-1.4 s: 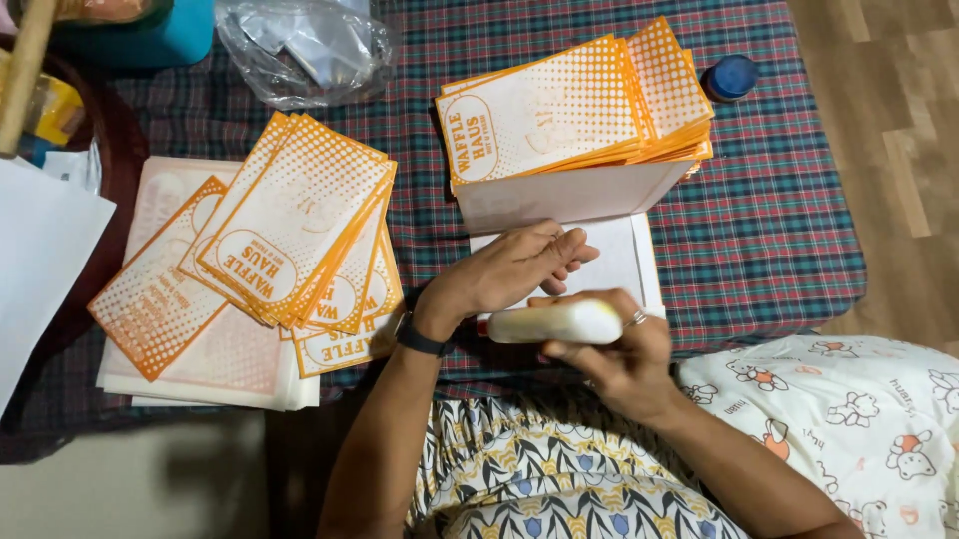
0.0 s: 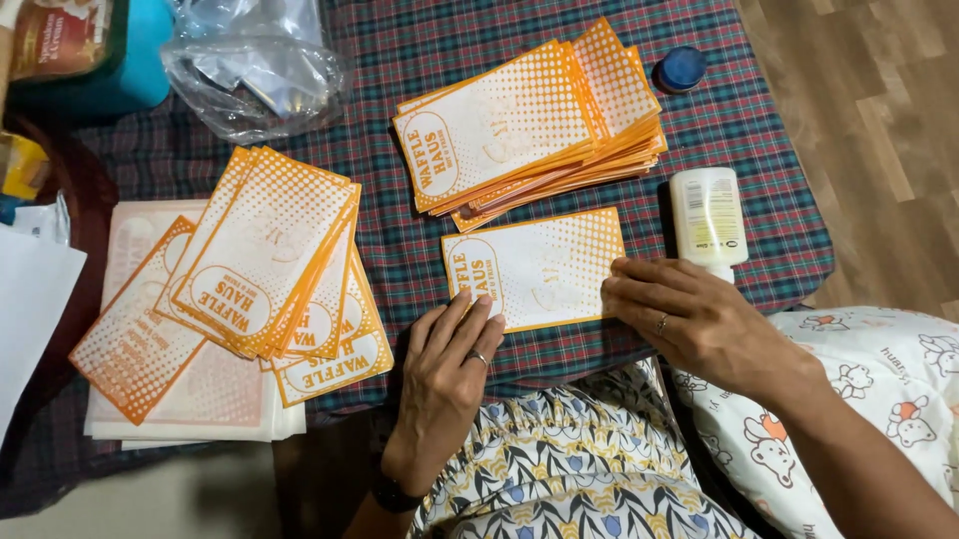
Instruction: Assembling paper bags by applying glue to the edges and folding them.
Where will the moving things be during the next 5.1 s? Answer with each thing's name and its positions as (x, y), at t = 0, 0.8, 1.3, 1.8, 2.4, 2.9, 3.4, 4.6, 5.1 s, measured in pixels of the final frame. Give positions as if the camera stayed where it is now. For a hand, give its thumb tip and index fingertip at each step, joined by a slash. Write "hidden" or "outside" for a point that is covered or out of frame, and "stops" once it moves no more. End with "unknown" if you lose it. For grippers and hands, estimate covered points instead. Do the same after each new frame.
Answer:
white glue bottle with red nozzle: (709, 222) (709, 222) (709, 222) (709, 222) (709, 222) (709, 222) (709, 222) (741, 221) (715, 215)
orange and white Waffle Haus paper bag: (535, 269) (536, 268) (536, 264) (534, 270) (536, 281) (386, 294) (255, 251) stops
orange and white Waffle Haus paper bag: (491, 126) (491, 126) (491, 126) (491, 126) (491, 126) (502, 168) (534, 277) (531, 272) (530, 266)
left hand: (490, 341)/(500, 317) (497, 333)/(495, 312) (537, 295)/(556, 283) (467, 281)/(467, 232) (576, 360)/(544, 255) (303, 319)/(308, 280) (491, 331)/(476, 327) (567, 292)/(548, 311) (597, 322)/(573, 229)
right hand: (620, 326)/(601, 302) (617, 319)/(602, 248) (614, 310)/(598, 210) (616, 310)/(600, 213) (611, 263)/(612, 203) (568, 200)/(546, 176) (648, 303)/(616, 267) (732, 245)/(756, 212) (695, 242)/(723, 210)

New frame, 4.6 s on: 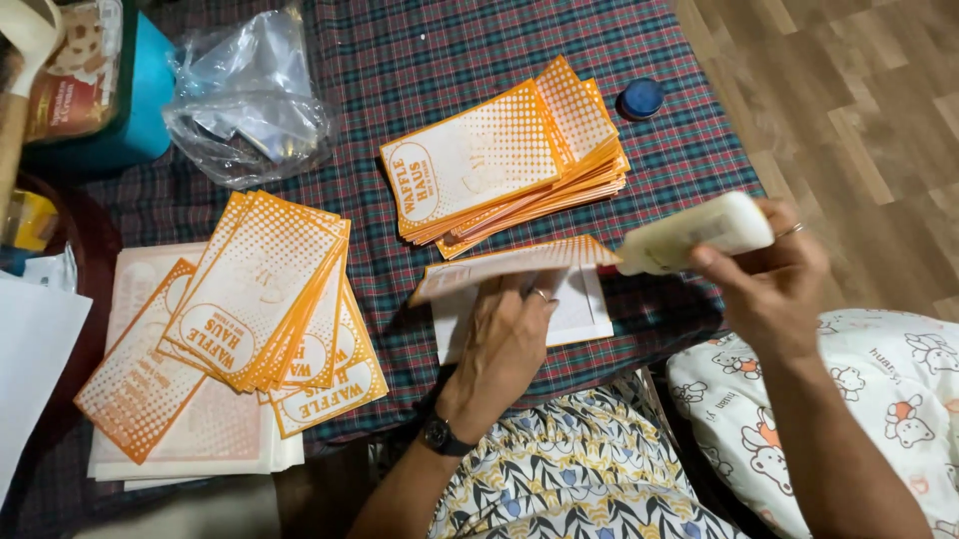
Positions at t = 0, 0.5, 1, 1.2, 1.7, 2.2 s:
white glue bottle with red nozzle: (694, 235) (672, 230) (683, 278) (698, 298) (687, 305) (517, 345)
orange and white Waffle Haus paper bag: (518, 292) (517, 286) (512, 286) (515, 285) (509, 276) (499, 264)
left hand: (553, 309)/(536, 328) (583, 336)/(553, 249) (594, 366)/(553, 249) (593, 367)/(554, 250) (564, 337)/(547, 255) (524, 275)/(501, 314)
right hand: (701, 256)/(722, 225) (669, 256)/(692, 224) (686, 304)/(706, 293) (704, 324)/(719, 298) (689, 338)/(723, 336) (546, 356)/(555, 321)

